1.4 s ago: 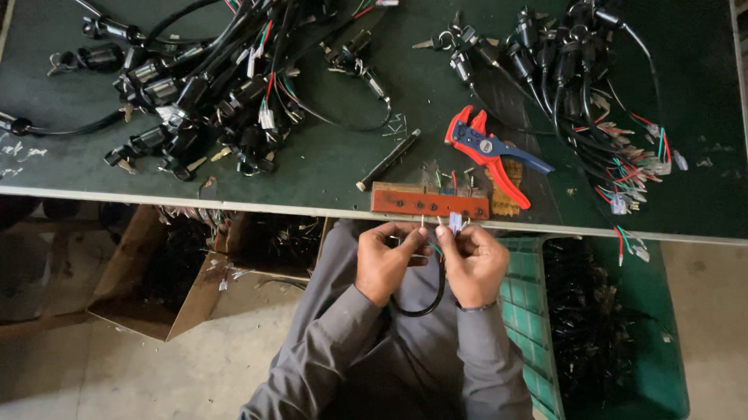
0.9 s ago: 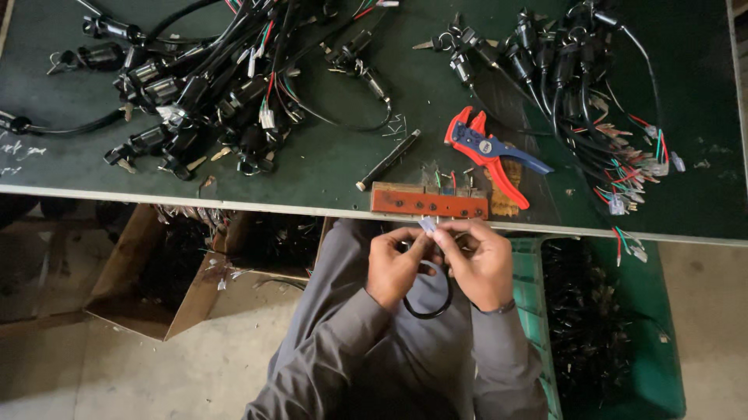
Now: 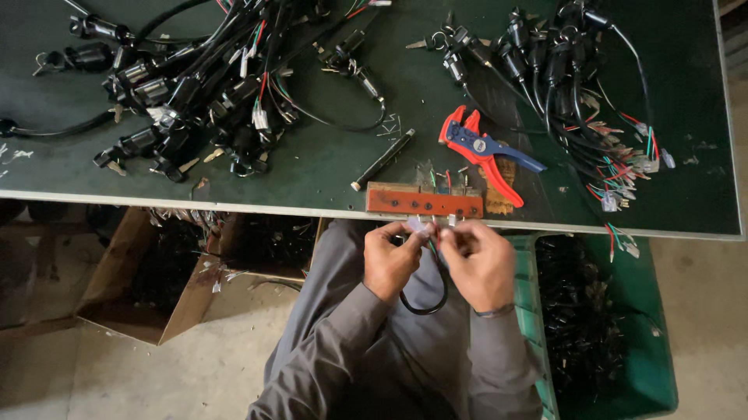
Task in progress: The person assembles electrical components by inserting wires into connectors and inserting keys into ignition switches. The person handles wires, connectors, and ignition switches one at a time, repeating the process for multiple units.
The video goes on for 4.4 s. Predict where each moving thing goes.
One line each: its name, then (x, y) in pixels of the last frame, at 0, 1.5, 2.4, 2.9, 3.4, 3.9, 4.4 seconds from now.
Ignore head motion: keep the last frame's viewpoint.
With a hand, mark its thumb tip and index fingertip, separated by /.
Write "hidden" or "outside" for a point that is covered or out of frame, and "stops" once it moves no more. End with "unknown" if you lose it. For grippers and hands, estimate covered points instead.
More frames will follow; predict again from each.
black ignition switch with cable: (399, 241) (397, 246) (398, 243) (397, 242) (422, 315) (423, 325) (432, 330)
keys on a ring: hidden hidden hidden hidden (441, 302) (440, 338) (498, 330)
left hand: (428, 228)/(425, 241) (429, 228)/(427, 244) (429, 228)/(428, 241) (430, 225)/(430, 232) (430, 332)/(435, 306) (424, 345)/(434, 331) (439, 349)/(449, 321)
right hand: (442, 235)/(446, 237) (463, 236)/(464, 236) (468, 236)/(463, 233) (438, 232)/(431, 228) (456, 298)/(447, 295) (448, 343)/(449, 329) (537, 313)/(528, 306)

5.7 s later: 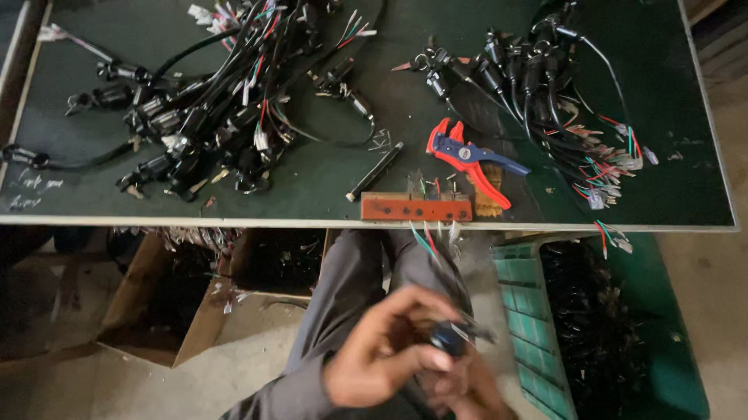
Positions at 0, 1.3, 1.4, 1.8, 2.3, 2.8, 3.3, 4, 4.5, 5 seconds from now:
black ignition switch with cable: (446, 338) (599, 85) stops
black ignition switch with cable: (359, 104) (438, 334) (422, 333) (406, 305) (389, 308) (399, 336) (401, 334) (414, 341) (384, 248) (390, 246)
keys on a ring: (334, 91) (431, 376) hidden hidden hidden hidden hidden hidden hidden hidden
left hand: (450, 352)/(458, 312) (446, 354)/(457, 321) (429, 350)/(435, 321) (427, 314)/(430, 279) (425, 305)/(422, 295) (411, 305)/(442, 301) (420, 311)/(440, 312) (457, 356)/(449, 346) (413, 241)/(409, 235) (414, 235)/(414, 232)
right hand: (460, 340)/(456, 324) (525, 304)/(495, 303) (575, 295)/(532, 279) (456, 302)/(436, 304) (459, 308)/(453, 296) (461, 311)/(460, 302) (459, 320)/(451, 313) (474, 364)/(469, 350) (431, 238)/(436, 244) (430, 233)/(435, 237)

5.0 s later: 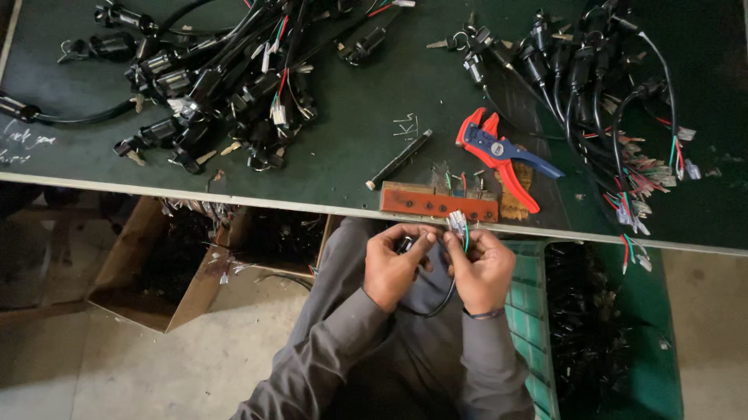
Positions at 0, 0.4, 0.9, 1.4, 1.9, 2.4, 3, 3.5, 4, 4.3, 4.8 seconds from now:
black ignition switch with cable: (404, 245) (406, 241) (414, 239) (410, 244) (408, 242) (404, 241) (404, 239) (439, 315) (435, 322) (430, 331) (425, 324)
keys on a ring: hidden hidden hidden hidden hidden hidden hidden hidden (454, 325) (453, 344) (450, 338)
left hand: (431, 236)/(431, 232) (431, 232)/(434, 239) (441, 230)/(440, 240) (438, 234)/(444, 244) (432, 233)/(438, 242) (434, 231)/(434, 245) (436, 229)/(436, 241) (453, 340)/(462, 288) (440, 342)/(459, 310) (446, 359)/(450, 330) (444, 348)/(454, 328)
right hand: (448, 235)/(452, 239) (454, 230)/(456, 230) (470, 237)/(478, 231) (469, 239)/(472, 240) (466, 227)/(472, 227) (476, 238)/(480, 237) (462, 241)/(458, 239) (444, 231)/(439, 229) (462, 317)/(459, 320) (458, 338)/(464, 331) (454, 345)/(465, 326)

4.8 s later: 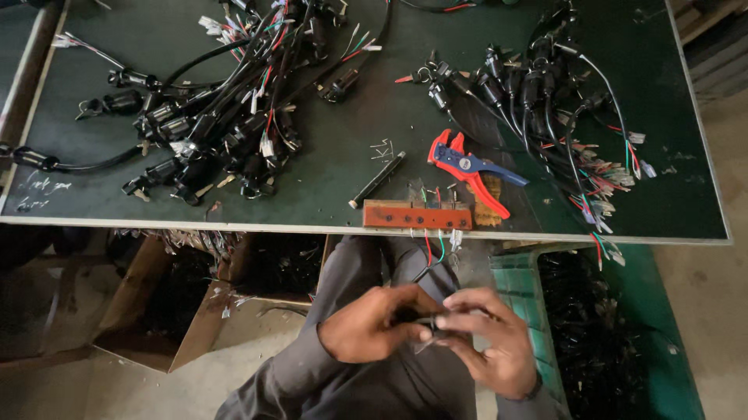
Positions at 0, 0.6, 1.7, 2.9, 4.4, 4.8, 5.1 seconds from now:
black ignition switch with cable: (409, 318) (419, 306) (709, 405) (524, 150) stops
black ignition switch with cable: (203, 128) (203, 128) (203, 128) (324, 233) (392, 300) (381, 292) (390, 259)
keys on a ring: (435, 331) (470, 309) hidden hidden hidden hidden hidden
left hand: (428, 337)/(435, 319) (423, 319)/(435, 293) (367, 354)/(377, 328) (348, 225)/(348, 220) (423, 310)/(428, 302) (418, 287)/(418, 286) (421, 256)/(423, 255)
right hand: (441, 339)/(446, 317) (493, 313)/(490, 302) (494, 317)/(486, 307) (448, 316)/(443, 296) (440, 320)/(440, 308) (438, 292)/(438, 293) (434, 260)/(433, 263)

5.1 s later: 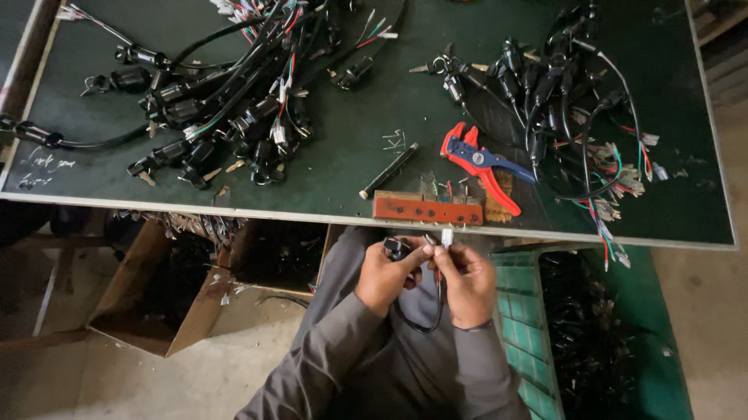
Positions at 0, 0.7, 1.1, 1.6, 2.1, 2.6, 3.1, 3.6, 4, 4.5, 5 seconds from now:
black ignition switch with cable: (396, 249) (392, 237) (403, 239) (399, 238) (394, 234) (398, 235) (401, 238) (432, 314) (436, 316) (438, 324) (440, 311)
keys on a ring: hidden hidden hidden hidden hidden hidden hidden (451, 321) (458, 320) (485, 334) (466, 311)
left hand: (428, 246)/(429, 246) (421, 233)/(423, 234) (430, 237)/(432, 239) (426, 237)/(427, 239) (424, 233)/(426, 237) (426, 230)/(426, 235) (430, 230)/(430, 237) (430, 334)/(445, 303) (432, 334)/(442, 310) (437, 339)/(451, 312) (438, 329)/(457, 299)
right hand: (440, 251)/(439, 254) (440, 235)/(446, 231) (458, 234)/(460, 236) (450, 234)/(455, 239) (456, 230)/(458, 239) (458, 234)/(456, 239) (437, 239)/(434, 241) (456, 265)/(449, 262) (453, 322)/(457, 314) (480, 342)/(473, 327) (461, 338)/(463, 298)

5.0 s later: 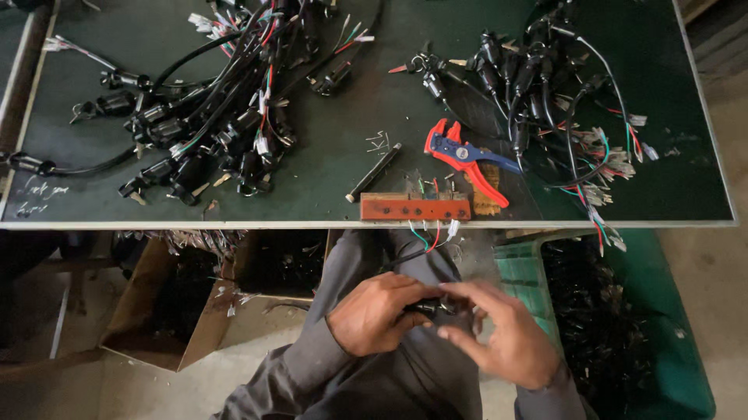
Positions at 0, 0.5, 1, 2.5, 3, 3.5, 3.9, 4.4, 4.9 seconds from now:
black ignition switch with cable: (423, 308) (422, 308) (399, 292) (435, 315) (446, 319) (453, 342) (535, 107) (527, 52) (527, 52)
black ignition switch with cable: (168, 129) (168, 129) (168, 129) (168, 129) (168, 129) (168, 129) (168, 129) (172, 139) (284, 205)
keys on a ring: (451, 307) (455, 310) (555, 315) (461, 316) (463, 323) (472, 349) hidden hidden hidden
left hand: (424, 326)/(440, 295) (430, 329)/(441, 294) (409, 312)/(423, 283) (431, 331)/(452, 296) (439, 336)/(459, 301) (452, 362)/(457, 321) (337, 280)/(350, 267) (188, 140)/(180, 123) (325, 204)/(320, 196)
right hand: (448, 334)/(447, 294) (449, 317)/(455, 299) (533, 311)/(544, 302) (498, 321)/(493, 306) (464, 322)/(468, 333) (484, 335)/(461, 335) (574, 238)/(584, 227) (469, 285)/(467, 277) (448, 295)/(445, 286)

